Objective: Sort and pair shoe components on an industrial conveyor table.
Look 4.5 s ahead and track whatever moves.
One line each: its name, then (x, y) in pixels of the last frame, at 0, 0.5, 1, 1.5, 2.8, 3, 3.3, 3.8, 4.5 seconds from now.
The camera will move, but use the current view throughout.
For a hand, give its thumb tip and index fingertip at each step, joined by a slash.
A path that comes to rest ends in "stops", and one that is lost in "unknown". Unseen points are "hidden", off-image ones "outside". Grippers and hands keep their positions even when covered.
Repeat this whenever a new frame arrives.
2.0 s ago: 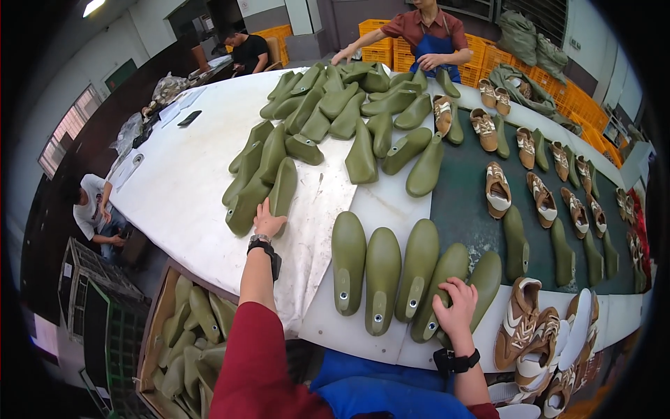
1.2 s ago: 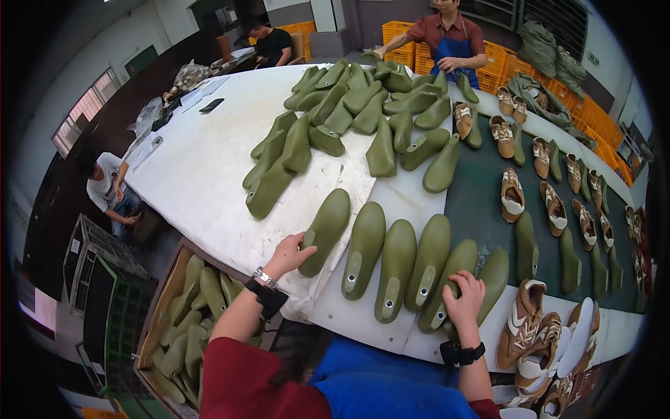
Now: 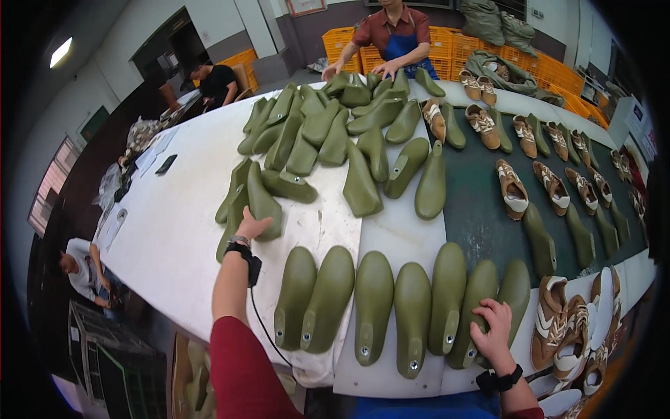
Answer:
green shoe last: (263, 202) (260, 229) (268, 284) (272, 278) stops
green shoe last: (289, 185) (289, 185) (289, 185) (291, 185) (337, 230) stops
green shoe last: (232, 220) (232, 220) (232, 220) (232, 220) (240, 209) (235, 234) (226, 298) (248, 313) (248, 313)
left hand: (275, 222)/(246, 206) (266, 250)/(249, 232) (272, 267)/(268, 248) (298, 186)/(300, 182) (243, 226)/(226, 202) (230, 250)/(222, 224) (221, 303)/(228, 290) (214, 288)/(224, 273) (244, 206)/(225, 190)
right hand: (474, 326)/(479, 314) (474, 325)/(479, 313) (475, 323)/(480, 311) (470, 331)/(476, 318) (480, 330)/(484, 316) (478, 327)/(483, 313) (477, 319)/(481, 307) (478, 316)/(481, 305) (484, 335)/(491, 322)

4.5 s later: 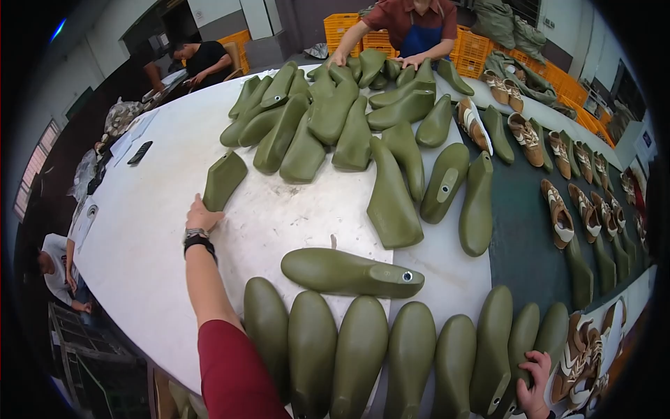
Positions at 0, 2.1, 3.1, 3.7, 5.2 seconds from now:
green shoe last: (222, 183) (273, 260) stops
green shoe last: (552, 337) (554, 262) (572, 274) stops
brown and white sneaker: (571, 354) (571, 354) (544, 350) outside (556, 283)
left hand: (222, 217)/(199, 194) (461, 409)/(474, 393) (458, 405)/(467, 392) (530, 415)/(534, 405) (480, 401)/(487, 381)
right hand: (517, 384)/(525, 370) (552, 279)/(555, 271) (555, 358)/(571, 337) (567, 415)/(568, 417) (569, 347)/(574, 334)

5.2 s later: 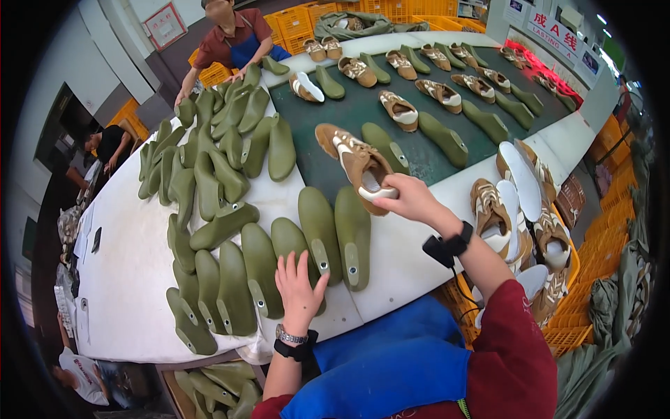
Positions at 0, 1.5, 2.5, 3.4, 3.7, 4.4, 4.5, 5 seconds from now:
green shoe last: (353, 239) (353, 239) (359, 235) (364, 229) (365, 229) (360, 235) (361, 236) (366, 200)
brown and white sneaker: (356, 166) (352, 123) stops
right hand: (377, 202)/(386, 191) outside (370, 271)/(362, 246) (363, 271)/(349, 246) (362, 274)/(349, 247) (374, 273)/(362, 245) (377, 273)/(365, 245) (381, 185)/(373, 174)

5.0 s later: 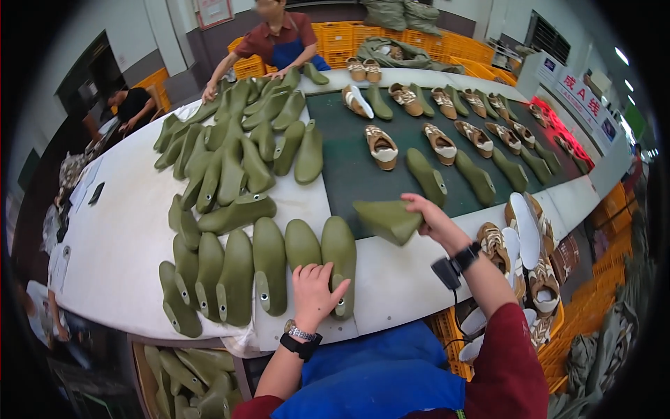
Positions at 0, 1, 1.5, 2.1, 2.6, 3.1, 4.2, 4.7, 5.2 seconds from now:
green shoe last: (388, 220) (381, 190) stops
brown and white sneaker: (493, 251) (493, 251) (444, 237) (427, 265) (425, 256) (391, 278) (269, 114) stops
left hand: (346, 281)/(330, 265) (328, 276)/(317, 261) (324, 278)/(313, 263) (329, 279)/(319, 263) (337, 271)/(322, 245) (334, 240)/(346, 236) (353, 284)/(342, 266) (349, 285)/(341, 266) (336, 284)/(332, 265)
right hand: (406, 209)/(399, 197) (462, 270)/(475, 254) (438, 283)/(454, 265) (490, 280)/(499, 267) (466, 274)/(450, 269) (451, 283)/(425, 278) (341, 122)/(342, 93) (517, 277)/(533, 261) (501, 281)/(520, 273)

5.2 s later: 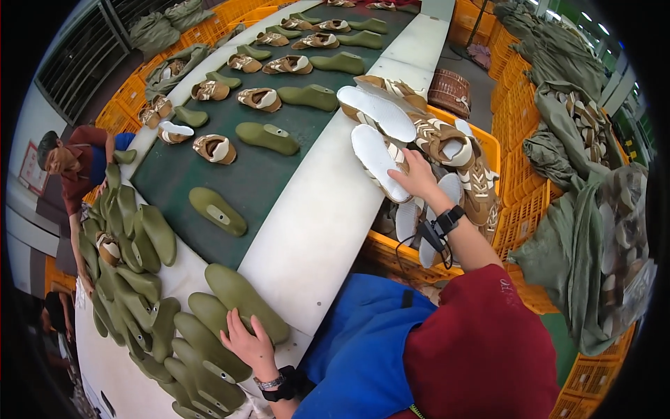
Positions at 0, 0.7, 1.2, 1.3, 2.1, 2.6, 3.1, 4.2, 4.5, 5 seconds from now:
green shoe last: (218, 211) (218, 211) (218, 211) (218, 211) (218, 211) (218, 211) (218, 211) (218, 211) (211, 194) (224, 204)
brown and white sneaker: (380, 162) (309, 209) stops
brown and white sneaker: (377, 113) (377, 113) (327, 126) (296, 172) (244, 293) (256, 306) (258, 313) (200, 213) (183, 201) (183, 201)
left hand: (252, 319)/(235, 311) (250, 322)/(233, 314) (259, 318)/(230, 304) (270, 305)/(237, 283) (197, 308)/(213, 279) (207, 299)/(203, 285) (210, 302)/(205, 295) (269, 312)/(255, 308) stops
right hand: (391, 175)/(403, 150) (362, 160)/(356, 148) (366, 131)/(367, 137) (350, 158)/(350, 165) (273, 291)/(252, 265) (271, 306)/(248, 280) (307, 337)/(274, 312) (199, 230)/(195, 222) (211, 202)/(204, 193) (238, 209)/(231, 196)

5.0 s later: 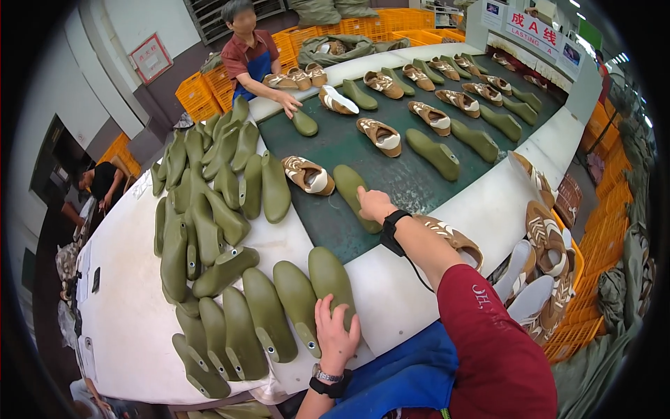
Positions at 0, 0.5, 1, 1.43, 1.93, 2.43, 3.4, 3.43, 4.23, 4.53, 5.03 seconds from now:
green shoe last: (357, 197) (386, 196) stops
brown and white sneaker: (450, 241) (450, 241) (450, 241) (450, 241) (450, 241) (450, 241) (450, 241) (450, 241) (451, 266) (483, 267) (483, 267)
brown and white sneaker: (544, 238) (544, 238) (563, 199) (528, 208) (475, 223) (472, 231) stops
brown and white sneaker: (532, 177) (532, 177) (532, 177) (532, 177) (532, 177) (530, 175) (491, 210) stops
brown and white sneaker: (515, 270) (515, 270) (515, 270) (515, 270) (515, 270) (515, 270) (532, 262) (539, 262) (402, 291) (432, 279) (475, 285)
brown and white sneaker: (531, 302) (531, 302) (531, 302) (531, 302) (531, 302) (531, 302) (531, 302) (531, 302) (531, 302) (521, 310) (518, 314)
left hand: (354, 318)/(347, 307) (342, 313)/(335, 303) (341, 315)/(335, 305) (347, 316)/(339, 305) (345, 315)/(338, 303) (338, 321)/(332, 310) (340, 314)/(334, 302) (340, 314)/(334, 302) (397, 328)/(395, 302) (416, 316)/(415, 290) (449, 318)/(441, 276)
right hand: (367, 208)/(364, 193) (497, 224)/(501, 209) (567, 226)/(558, 223) (517, 232)/(497, 233) (491, 230)/(487, 221) (542, 197)/(546, 187) (548, 247)/(548, 227) (556, 246)/(556, 222) (461, 301)/(451, 286) (539, 282)/(554, 266) (477, 337)/(482, 329)

